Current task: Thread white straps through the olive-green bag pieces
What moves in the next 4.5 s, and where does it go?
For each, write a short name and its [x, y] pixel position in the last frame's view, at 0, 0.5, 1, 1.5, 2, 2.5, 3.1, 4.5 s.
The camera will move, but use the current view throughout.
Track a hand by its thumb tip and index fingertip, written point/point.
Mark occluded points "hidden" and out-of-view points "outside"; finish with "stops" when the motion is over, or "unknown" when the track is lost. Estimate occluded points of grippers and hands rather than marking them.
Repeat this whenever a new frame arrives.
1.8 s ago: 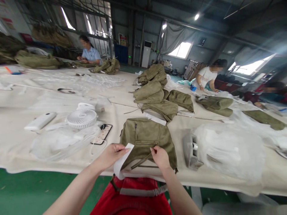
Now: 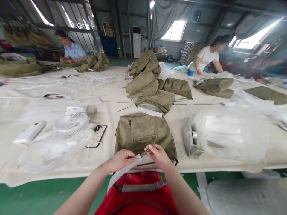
olive-green bag: [144, 138] [146, 135] [144, 135] [144, 135] [144, 136] [141, 134] stops
long white strap: [122, 172] [129, 163] [135, 161] [140, 160] [139, 165] [134, 165] [140, 162] [147, 140]
left hand: [139, 159]/[132, 166] [148, 148]/[141, 154] [153, 142]/[148, 147] [155, 140]/[153, 145] [151, 144]/[150, 147] [148, 143]/[148, 146] [149, 139]/[149, 142] [148, 139]/[146, 142]
right hand: [149, 146]/[148, 148] [154, 140]/[154, 145] [157, 145]/[156, 139] [157, 142]/[156, 141] [157, 140]/[154, 139] [153, 142]/[150, 140] [154, 140]/[151, 139] [150, 138]/[151, 142]

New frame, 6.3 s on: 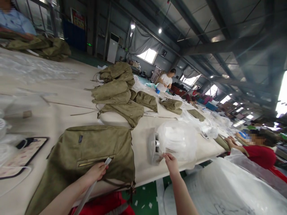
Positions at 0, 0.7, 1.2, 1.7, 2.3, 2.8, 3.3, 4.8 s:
long white strap: [91, 188] [81, 206] [80, 208] [82, 205] [75, 213] [106, 170] outside [103, 199]
left hand: [111, 162]/[108, 169] [111, 163]/[107, 171] [109, 164]/[106, 172] [109, 161]/[104, 171] [107, 169]/[105, 178] [102, 175]/[103, 175] [103, 171]/[102, 180] [42, 185]/[30, 189]

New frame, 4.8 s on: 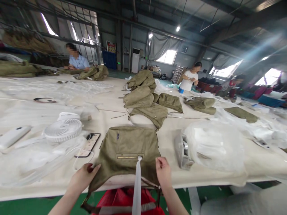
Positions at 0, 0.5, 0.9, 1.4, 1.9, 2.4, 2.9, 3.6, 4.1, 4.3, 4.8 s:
olive-green bag: [129, 152] [121, 125] [137, 147] [134, 146] [128, 152] [130, 151] [127, 152] stops
long white strap: [138, 186] [149, 180] [129, 190] stops
short white strip: hidden hidden hidden hidden hidden [114, 167] [128, 165] [136, 163] [136, 159] [136, 160] [137, 164]
left hand: [101, 164]/[95, 166] [126, 128]/[128, 121] [134, 144]/[134, 141] [108, 158]/[103, 154] [90, 175]/[85, 180] [117, 167]/[121, 156] [133, 165]/[130, 164] [137, 164]/[136, 165] [136, 164]/[139, 163] [137, 162]/[140, 162] [139, 159]/[138, 162]
right hand: [155, 159]/[154, 160] [149, 153]/[141, 152] [160, 158]/[154, 161] [157, 157]/[159, 153] [142, 162]/[142, 160] [145, 160]/[146, 160] [141, 161]/[139, 161] [141, 161]/[140, 159] [140, 163]/[137, 160] [142, 164]/[137, 163] [140, 159]/[140, 165]

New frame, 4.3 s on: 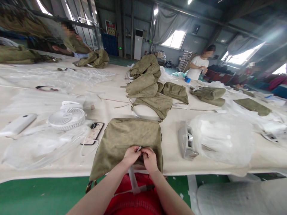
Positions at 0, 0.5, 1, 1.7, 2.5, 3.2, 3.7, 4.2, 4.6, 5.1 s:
olive-green bag: [131, 142] [130, 143] [130, 143] [130, 143] [130, 143] [130, 143] [127, 144] [126, 145] [128, 145] [129, 144]
left hand: [141, 152]/[143, 152] [142, 149]/[142, 151] [141, 150]/[142, 153] [138, 150]/[139, 152] [136, 148]/[139, 153] [140, 151]/[140, 153] [142, 150]/[140, 153] [142, 150]/[140, 153] [139, 151]/[140, 151] [136, 153]/[138, 148]
right hand: [146, 154]/[140, 153] [143, 149]/[143, 154] [145, 146]/[142, 150] [140, 150]/[140, 154] [140, 148]/[142, 155] [160, 151]/[159, 152] [196, 149]/[196, 152] unknown

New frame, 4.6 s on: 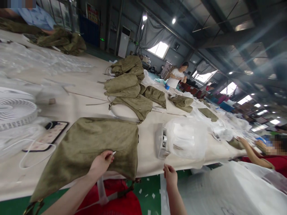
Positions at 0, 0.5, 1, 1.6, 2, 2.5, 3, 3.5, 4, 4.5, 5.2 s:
short white strip: [113, 153] [112, 154] [114, 154] [114, 154] [113, 154] [114, 154] [113, 155] [118, 155] [121, 150] [123, 146] [121, 146]
left hand: [114, 154]/[114, 154] [110, 156]/[112, 150] [112, 155]/[116, 156] [112, 157]/[115, 157] [111, 157]/[112, 152] [111, 156]/[114, 154] [111, 159]/[115, 158] [118, 148]/[120, 147] [118, 147]/[118, 149] [120, 147]/[118, 146] [121, 144]/[122, 142]
right hand: [164, 160]/[164, 165] [114, 153]/[115, 157] [115, 157]/[114, 160] [115, 158]/[115, 160] [115, 156]/[116, 158] [115, 155]/[116, 159] [116, 154]/[116, 159] [116, 156]/[117, 160] [121, 149]/[121, 152] [128, 150]/[127, 148] [125, 154]/[123, 146]

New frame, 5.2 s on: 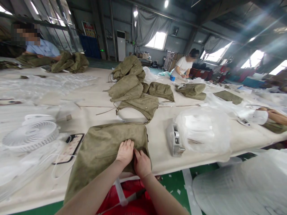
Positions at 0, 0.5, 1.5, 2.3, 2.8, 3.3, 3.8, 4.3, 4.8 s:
olive-green bag: [113, 150] [114, 150] [114, 148] [114, 150] [113, 152] [113, 152] [115, 152] [122, 149] [121, 147]
left hand: [131, 147]/[132, 146] [130, 150]/[130, 149] [129, 149]/[130, 149] [131, 150]/[131, 146] [122, 163]/[121, 146] [117, 167]/[112, 150] [117, 166]/[113, 149] [120, 166]/[115, 149] [120, 164]/[116, 150]
right hand: [137, 157]/[134, 149] [135, 160]/[132, 151] [134, 161]/[131, 151] [134, 164]/[132, 160] [133, 158]/[133, 155] [126, 156]/[126, 154] [129, 154]/[129, 151] [133, 155]/[133, 156] [134, 154]/[133, 153]

